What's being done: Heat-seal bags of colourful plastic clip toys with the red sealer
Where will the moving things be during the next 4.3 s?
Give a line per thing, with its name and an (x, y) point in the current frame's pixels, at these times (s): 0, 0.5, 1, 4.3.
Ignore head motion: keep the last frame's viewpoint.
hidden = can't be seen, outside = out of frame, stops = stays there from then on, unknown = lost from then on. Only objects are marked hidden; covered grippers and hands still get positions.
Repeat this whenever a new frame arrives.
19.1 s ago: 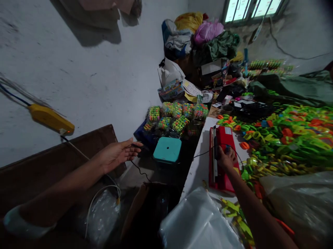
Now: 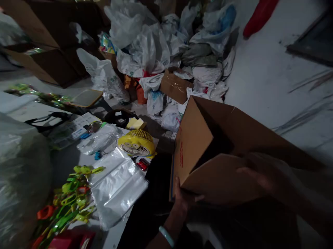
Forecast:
large open cardboard box: (229, 154) (243, 103) (269, 8) (244, 74)

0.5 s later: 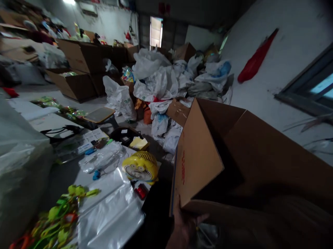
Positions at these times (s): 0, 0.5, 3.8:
large open cardboard box: (248, 142) (259, 83) (246, 117)

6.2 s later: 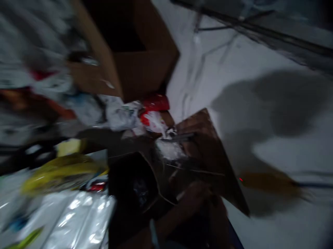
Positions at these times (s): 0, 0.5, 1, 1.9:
yellow power strip: (268, 183) (268, 183) (268, 183) (261, 184)

